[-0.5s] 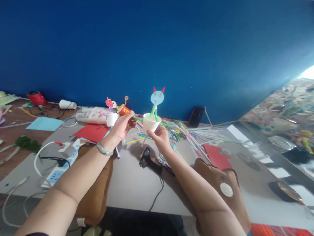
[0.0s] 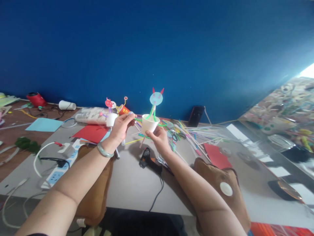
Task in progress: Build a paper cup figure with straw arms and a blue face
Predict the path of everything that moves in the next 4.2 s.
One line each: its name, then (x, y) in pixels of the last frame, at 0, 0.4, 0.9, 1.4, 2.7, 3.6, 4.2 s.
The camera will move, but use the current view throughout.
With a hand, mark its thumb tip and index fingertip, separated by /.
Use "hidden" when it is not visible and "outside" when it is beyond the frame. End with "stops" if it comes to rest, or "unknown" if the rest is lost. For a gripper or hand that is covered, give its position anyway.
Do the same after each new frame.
white paper cup figure with blue face and green straw arms: (150, 123) (150, 123) (143, 123) (151, 137) (149, 141) stops
left hand: (136, 113)/(135, 116) (138, 117)/(140, 115) (144, 124)/(146, 121) (155, 136)/(155, 137) (147, 128)/(154, 137) (145, 124)/(157, 126) (144, 125)/(155, 134)
right hand: (145, 130)/(146, 126) (145, 131)/(145, 128) (150, 135)/(148, 127) (157, 125)/(158, 128) (155, 132)/(153, 130) (153, 133)/(148, 129) (156, 131)/(152, 131)

